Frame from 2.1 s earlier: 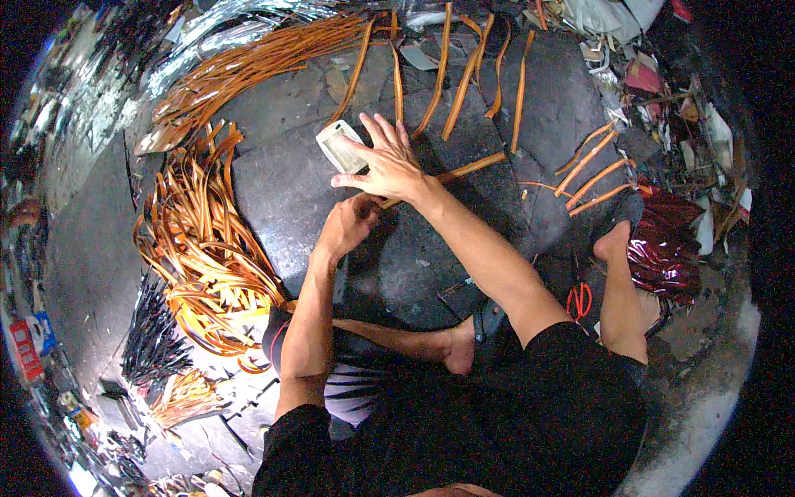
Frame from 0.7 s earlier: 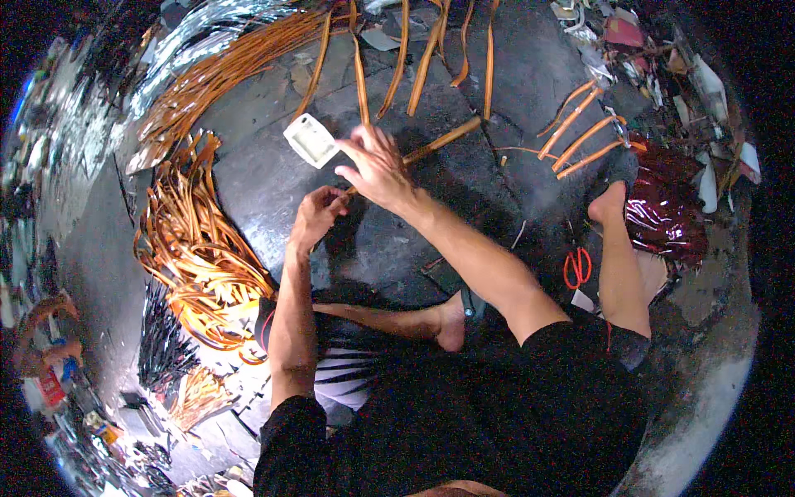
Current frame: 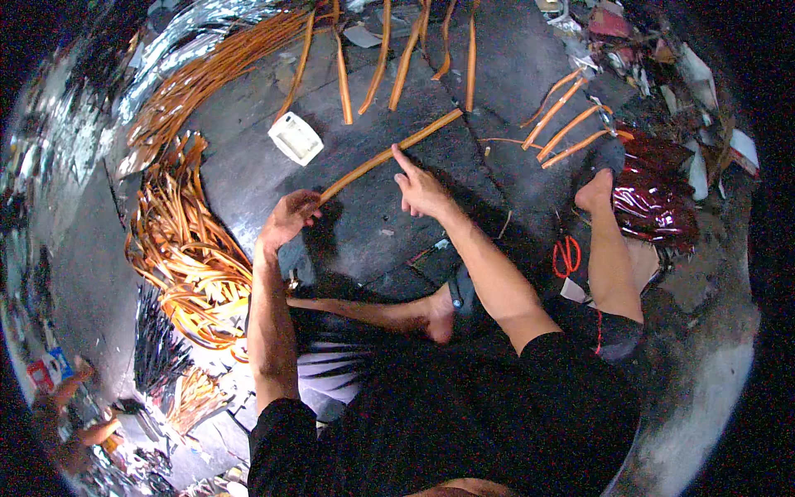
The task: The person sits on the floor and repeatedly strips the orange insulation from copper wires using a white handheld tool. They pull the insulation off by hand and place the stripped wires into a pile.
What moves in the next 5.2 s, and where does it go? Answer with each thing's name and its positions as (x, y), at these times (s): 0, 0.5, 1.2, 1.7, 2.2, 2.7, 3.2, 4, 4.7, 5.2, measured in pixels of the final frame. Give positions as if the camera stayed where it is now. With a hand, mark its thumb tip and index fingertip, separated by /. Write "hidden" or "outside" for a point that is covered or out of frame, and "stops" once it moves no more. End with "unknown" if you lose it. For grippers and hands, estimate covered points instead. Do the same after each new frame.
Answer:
orange strip: (385, 155) (358, 175) (376, 155) (366, 155) (508, 91) (626, 41) (546, 85) stops
orange strip: hidden hidden hidden hidden hidden hidden hidden hidden (122, 261) (300, 248)
left hand: (314, 204)/(320, 202) (259, 222)/(262, 213) (293, 210)/(287, 206) (278, 212)/(278, 204) (416, 78)/(426, 63) (634, 6)/(635, 10) (507, 97)/(496, 94) (182, 245)/(172, 255) (122, 268)/(115, 260) (269, 267)/(269, 260)
right hand: (397, 178)/(396, 150) (298, 248)/(273, 227) (452, 162)/(462, 147) (448, 158)/(460, 144) (444, 160)/(459, 147) (436, 159)/(455, 145) (437, 163)/(456, 151) (455, 158)/(470, 142) (421, 170)/(431, 145) (332, 233)/(307, 216)

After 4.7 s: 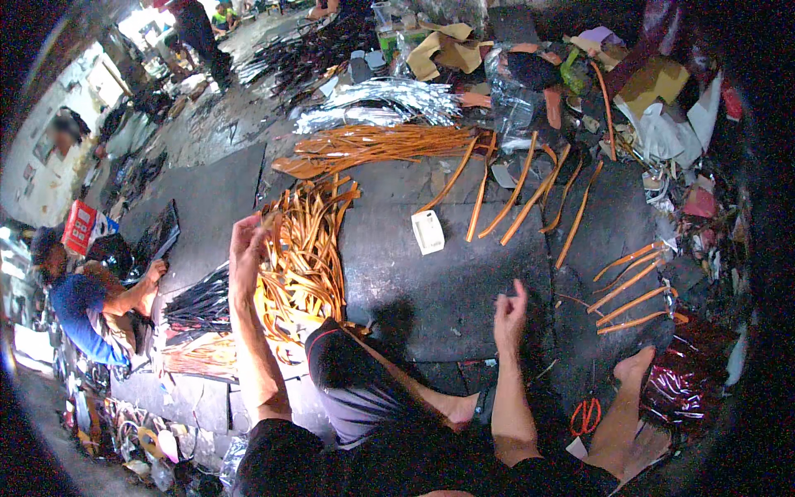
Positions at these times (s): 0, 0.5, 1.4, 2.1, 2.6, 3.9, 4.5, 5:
orange strip: (266, 224) (390, 304) (441, 283) (449, 280) (454, 281) (458, 275) (433, 278) (448, 272)
left hand: (263, 228)/(260, 219) (367, 302)/(368, 298) (427, 282)/(423, 283) (421, 283)/(427, 278) (420, 283)/(422, 283) (425, 282)/(425, 279) (406, 284)/(407, 281) (384, 285)/(384, 285)
right hand: (501, 296)/(517, 280) (422, 305)/(412, 284) (422, 254)/(432, 228) (472, 251)/(476, 242) (470, 299)/(475, 275) (467, 291)/(473, 269) (444, 255)/(440, 246) (424, 299)/(425, 271)

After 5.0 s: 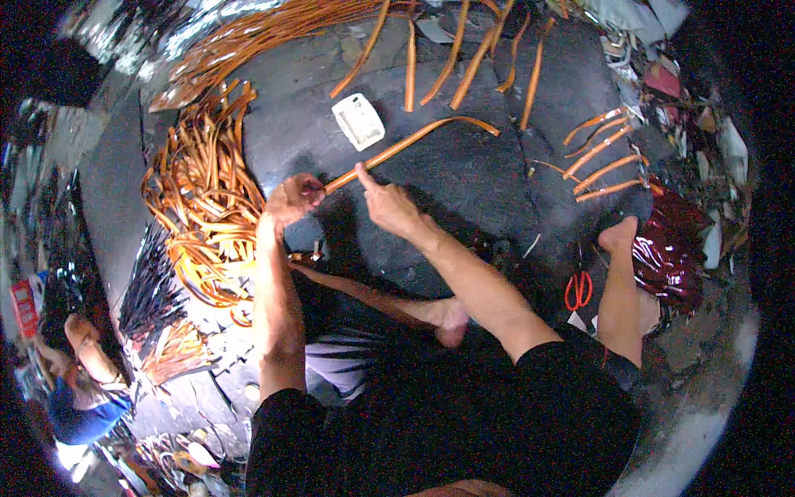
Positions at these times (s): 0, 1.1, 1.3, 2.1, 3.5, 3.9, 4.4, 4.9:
orange strip: (388, 153) (634, 99) (656, 78) (595, 131) stops
orange strip: hidden hidden hidden hidden (240, 249) (372, 198) (425, 159) (395, 167)
left hand: (316, 192)/(316, 191) (613, 52)/(604, 55) (665, 51)/(664, 54) (476, 133)/(459, 136) (232, 239)/(232, 238) (315, 208)/(313, 212) (367, 173)/(371, 168) (365, 181)/(371, 168)
right hand: (369, 195)/(361, 161) (475, 177)/(502, 165) (467, 174)/(493, 161) (469, 177)/(495, 161) (380, 196)/(383, 156) (426, 190)/(404, 174) (481, 135)/(492, 113) (353, 149)/(360, 115)

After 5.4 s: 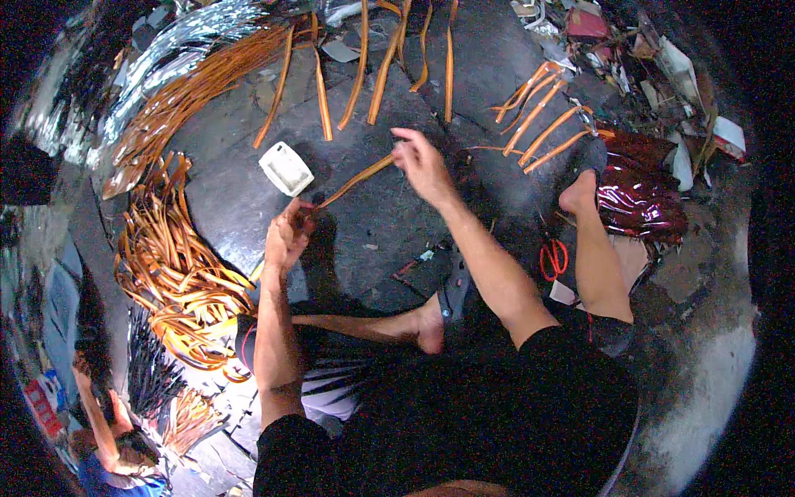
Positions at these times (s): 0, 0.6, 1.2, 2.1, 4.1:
orange strip: (352, 183) (345, 187) (356, 169) (325, 202) (513, 73)
left hand: (307, 223)/(309, 211) (295, 225)/(295, 222) (309, 221)/(309, 217) (251, 268)/(254, 259) (489, 71)/(481, 71)
right hand: (398, 145)/(393, 131) (325, 232)/(317, 210) (307, 180)/(297, 167) (311, 253)/(295, 221) (398, 187)/(421, 164)

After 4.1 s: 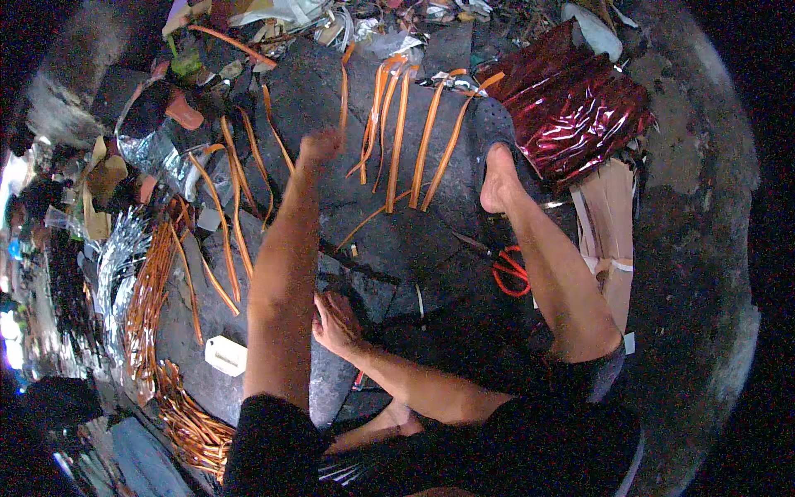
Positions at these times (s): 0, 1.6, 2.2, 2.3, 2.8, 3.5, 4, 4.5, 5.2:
orange strip: hidden hidden (198, 423) (257, 415) (282, 395) (291, 402) (285, 406) (289, 397) (291, 389)
left hand: (368, 126)/(363, 130) (205, 424)/(206, 424) (202, 438)/(201, 431) (248, 419)/(250, 414) (259, 420)/(261, 419) (266, 433)/(264, 428) (255, 439)/(253, 434) (259, 430)/(257, 428) (263, 419)/(255, 412)
right hand: (330, 303)/(336, 274) (347, 291)/(342, 265) (287, 349)/(274, 325) (266, 385)/(245, 367) (309, 367)/(293, 353) (324, 357)/(312, 342) (324, 360)/(311, 346) (326, 339)/(317, 326) (324, 344)/(315, 329)

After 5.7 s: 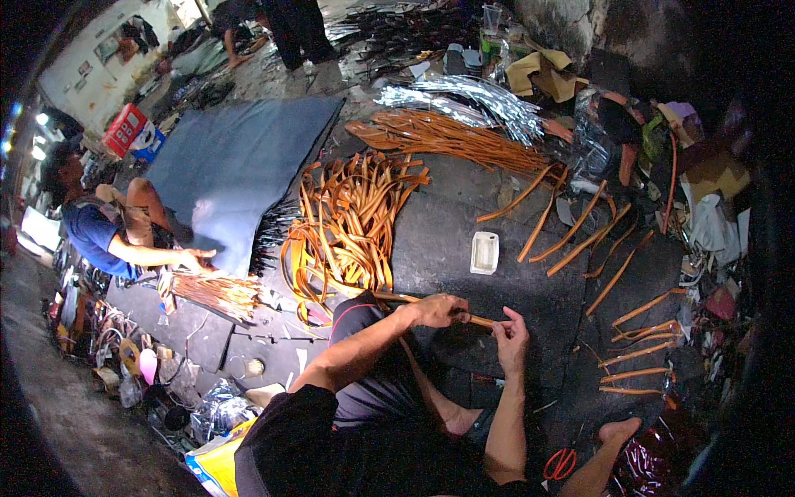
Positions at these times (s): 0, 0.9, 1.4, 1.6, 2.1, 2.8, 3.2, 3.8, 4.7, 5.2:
orange strip: (416, 301) (512, 305) (479, 301) (478, 302) (499, 301) (501, 301) (477, 300) (481, 302) (474, 299) (494, 301)
left hand: (463, 319)/(464, 317) (465, 297)/(461, 296) (460, 301)/(463, 295) (459, 300)/(462, 295) (455, 288)/(450, 298) (457, 297)/(462, 294) (454, 298)/(456, 298) (452, 296)/(458, 299) (444, 296)/(447, 294) (458, 299)/(463, 297)
right hand: (495, 324)/(503, 309) (564, 301)/(579, 293) (469, 273)/(487, 253) (468, 273)/(486, 266) (563, 323)/(568, 309) (535, 326)/(539, 305) (489, 295)/(509, 272) (493, 277)/(503, 273) (477, 293)/(491, 281) (513, 291)/(526, 274)

